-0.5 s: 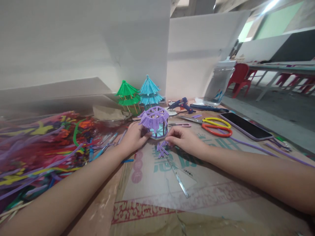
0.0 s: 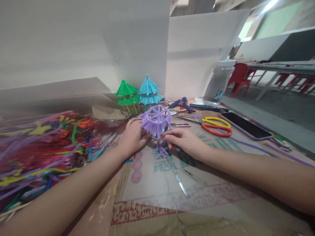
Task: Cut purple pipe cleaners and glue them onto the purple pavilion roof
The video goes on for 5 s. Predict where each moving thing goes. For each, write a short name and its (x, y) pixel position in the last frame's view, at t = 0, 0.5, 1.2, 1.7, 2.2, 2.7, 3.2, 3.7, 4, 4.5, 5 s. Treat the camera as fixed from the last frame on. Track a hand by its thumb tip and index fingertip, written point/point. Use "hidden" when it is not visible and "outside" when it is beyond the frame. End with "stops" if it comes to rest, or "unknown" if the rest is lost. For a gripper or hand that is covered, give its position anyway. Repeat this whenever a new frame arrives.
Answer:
left hand: (150, 133)/(150, 125) (150, 134)/(150, 123) (150, 133)/(151, 123) (150, 134)/(151, 125) (151, 134)/(150, 126) (151, 134)/(151, 123) (149, 133)/(150, 126) (135, 127)/(137, 126) (157, 112)/(157, 113) (162, 119)/(163, 121) (162, 124)/(160, 124)
right hand: (163, 139)/(161, 141) (162, 139)/(164, 139) (162, 139)/(165, 138) (159, 144)/(164, 145) (174, 138)/(171, 139) (173, 140)/(166, 136) (175, 127)/(177, 130) (167, 131)/(162, 129) (168, 128)/(165, 122) (168, 126)/(165, 129) (170, 126)/(167, 129)

